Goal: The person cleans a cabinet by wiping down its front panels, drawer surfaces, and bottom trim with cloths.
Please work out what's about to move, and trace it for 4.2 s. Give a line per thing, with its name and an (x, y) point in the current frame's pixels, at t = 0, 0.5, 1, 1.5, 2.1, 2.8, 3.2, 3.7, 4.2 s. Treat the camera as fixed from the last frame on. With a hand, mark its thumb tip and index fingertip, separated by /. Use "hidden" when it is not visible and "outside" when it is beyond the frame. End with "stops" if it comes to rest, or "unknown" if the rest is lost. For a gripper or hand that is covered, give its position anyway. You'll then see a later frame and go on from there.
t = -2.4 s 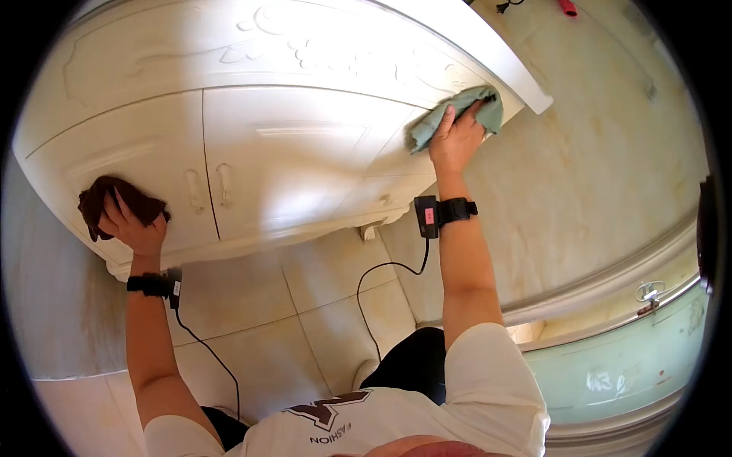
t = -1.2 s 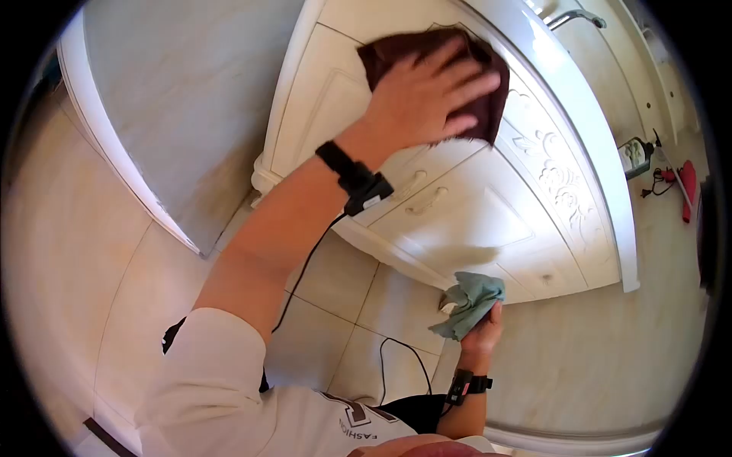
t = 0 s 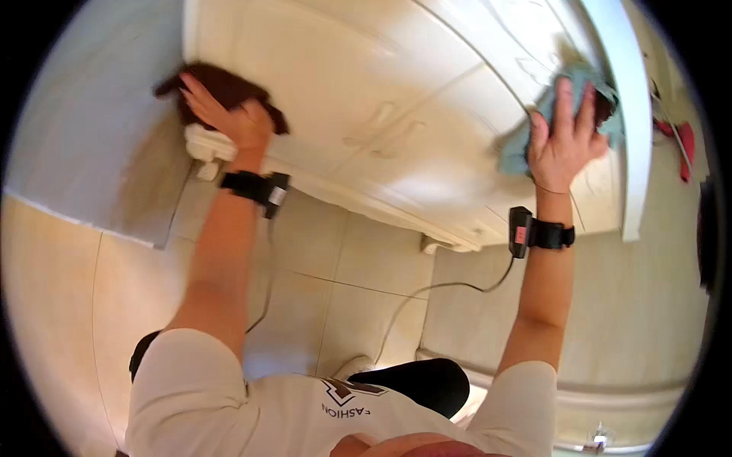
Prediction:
dark brown cloth: (223, 94) (223, 114) (342, 90) (351, 60) (349, 108) (331, 100) (328, 102) (327, 101) (314, 120)
light green cloth: (563, 114) (549, 139) (546, 150) (534, 151) (456, 158) (463, 134) (473, 196) (463, 220) (436, 208)
left hand: (247, 97)/(191, 75) (231, 105)/(191, 106) (369, 125)/(389, 99) (377, 92)/(408, 67) (364, 130)/(388, 116) (351, 135)/(365, 110) (346, 134)/(359, 105) (345, 134)/(353, 102) (325, 145)/(337, 122)
right hand: (535, 109)/(556, 81) (527, 137)/(557, 109) (525, 141)/(552, 120) (517, 139)/(551, 123) (432, 171)/(445, 157) (448, 143)/(467, 133) (470, 186)/(495, 209) (463, 209)/(479, 221) (420, 209)/(430, 209)

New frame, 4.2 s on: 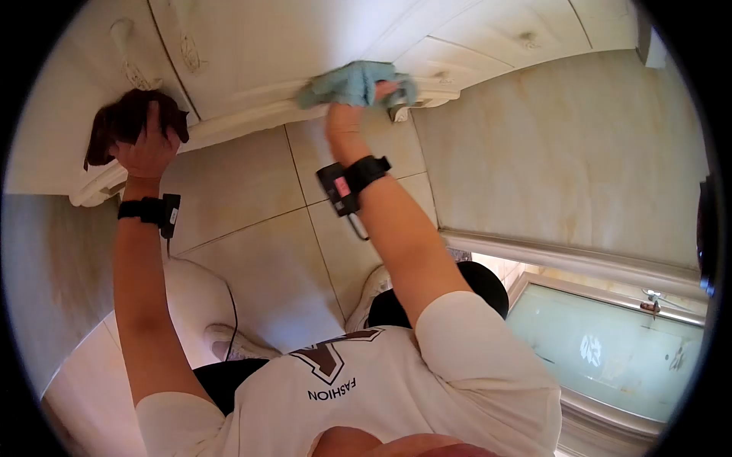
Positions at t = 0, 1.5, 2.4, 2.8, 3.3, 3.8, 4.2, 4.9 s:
dark brown cloth: (132, 120) (126, 133) (125, 137) (125, 135) (127, 129) (128, 129) (126, 131) (125, 135)
light green cloth: (356, 85) (395, 100) (404, 101) (449, 97) (327, 114) (308, 113) (406, 98) (403, 98)
left hand: (165, 124)/(154, 97) (166, 131)/(138, 112) (161, 131)/(137, 115) (166, 133)/(138, 115) (164, 132)/(154, 108) (162, 132)/(152, 107) (162, 130)/(146, 108) (160, 133)/(136, 117)
right hand: (336, 96)/(349, 90) (360, 113)/(369, 111) (368, 112)/(379, 108) (417, 106)/(430, 105) (297, 141)/(306, 132) (288, 118)/(295, 105) (381, 118)/(395, 102) (370, 93)/(376, 87)

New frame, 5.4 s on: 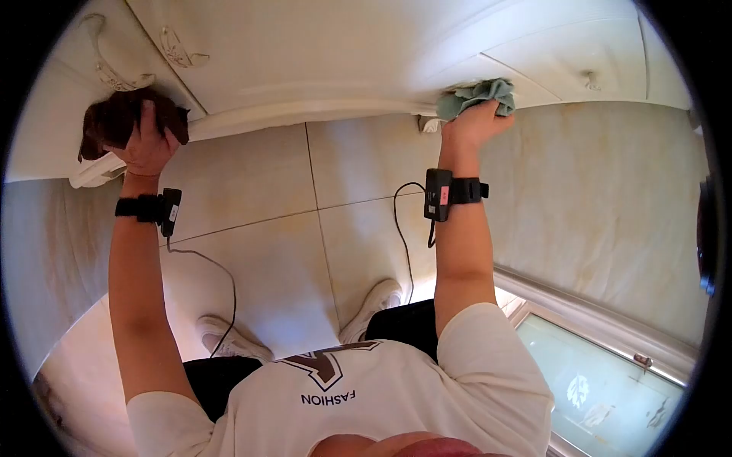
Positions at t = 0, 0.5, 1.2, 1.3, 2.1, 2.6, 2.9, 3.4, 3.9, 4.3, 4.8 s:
light green cloth: (477, 97) (451, 108) (436, 118) (460, 121) (350, 132) (372, 128) (405, 118) (446, 121) (424, 117) (327, 120) (243, 148)
left hand: (166, 120)/(141, 97) (165, 117)/(153, 89) (163, 121)/(148, 95) (163, 122)/(147, 96) (166, 118)/(150, 88) (161, 119)/(154, 91) (164, 121)/(153, 95) (173, 119)/(145, 93) (170, 119)/(145, 95) (170, 119)/(162, 91) (172, 116)/(166, 90)
right hand: (498, 91)/(504, 94) (462, 115)/(463, 100) (430, 123)/(440, 111) (454, 123)/(466, 113) (383, 117)/(355, 103) (407, 119)/(394, 110) (423, 106)/(416, 98) (476, 106)/(464, 96) (451, 100)/(436, 91) (349, 97)/(336, 94) (252, 127)/(242, 125)

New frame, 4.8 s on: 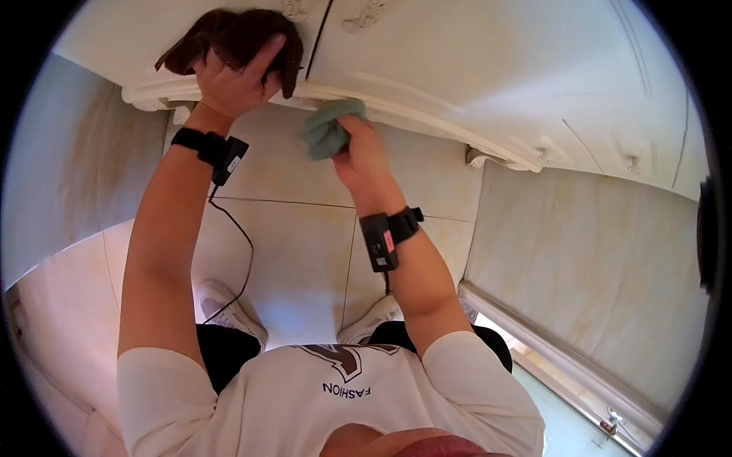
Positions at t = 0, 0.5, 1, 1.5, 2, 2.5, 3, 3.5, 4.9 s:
dark brown cloth: (237, 40) (246, 40) (247, 39) (354, 113) (295, 86) (212, 88) (173, 101) (243, 100) (344, 148)
light green cloth: (329, 126) (683, 166) hidden hidden hidden hidden hidden hidden hidden
left hand: (275, 66)/(288, 37) (275, 64)/(292, 38) (281, 61)/(304, 36) (349, 137)/(374, 132) (302, 110)/(325, 102) (233, 99)/(235, 87) (204, 96)/(168, 85) (268, 96)/(230, 92) (318, 116)/(352, 118)
right hand: (346, 110)/(335, 104) (687, 219)/(696, 172) unknown

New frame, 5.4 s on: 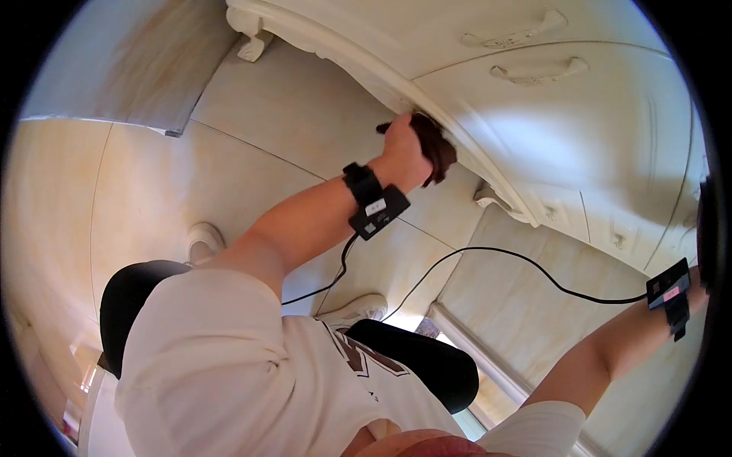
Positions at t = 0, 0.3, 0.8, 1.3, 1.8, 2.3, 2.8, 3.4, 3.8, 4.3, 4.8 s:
dark brown cloth: (429, 144) (366, 59) (370, 75) (320, 45) (264, 18) (420, 114) (322, 40) (334, 79) (319, 42) (281, 26) (408, 106)
left hand: (409, 114)/(423, 111) (330, 27)/(351, 24) (381, 99)/(376, 93) (325, 35)/(315, 30) (267, 8)/(256, 17) (425, 101)/(420, 103) (318, 33)/(315, 40) (343, 84)/(347, 79) (360, 46)/(338, 40) (303, 19)/(308, 24) (419, 129)/(411, 111)

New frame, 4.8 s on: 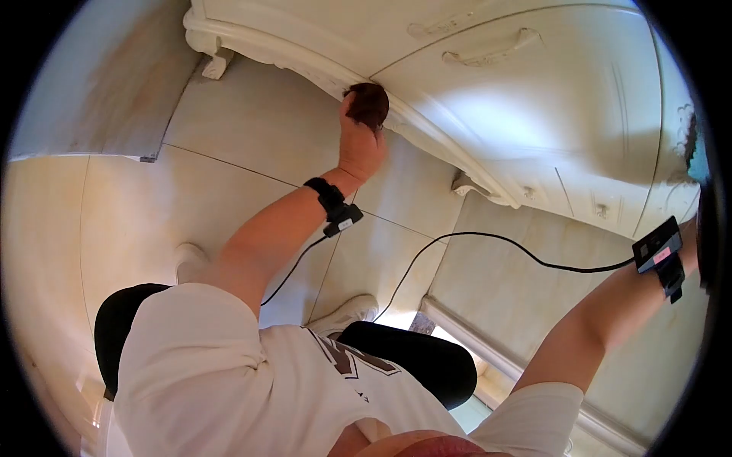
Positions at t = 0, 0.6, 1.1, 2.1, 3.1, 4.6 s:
dark brown cloth: (367, 104) (431, 140) (316, 75) (372, 103) (293, 87) (366, 127)
left hand: (380, 125)/(371, 108) (417, 154)/(418, 149) (334, 88)/(328, 77) (360, 115)/(364, 97) (295, 92)/(279, 77) (354, 103)/(360, 114)

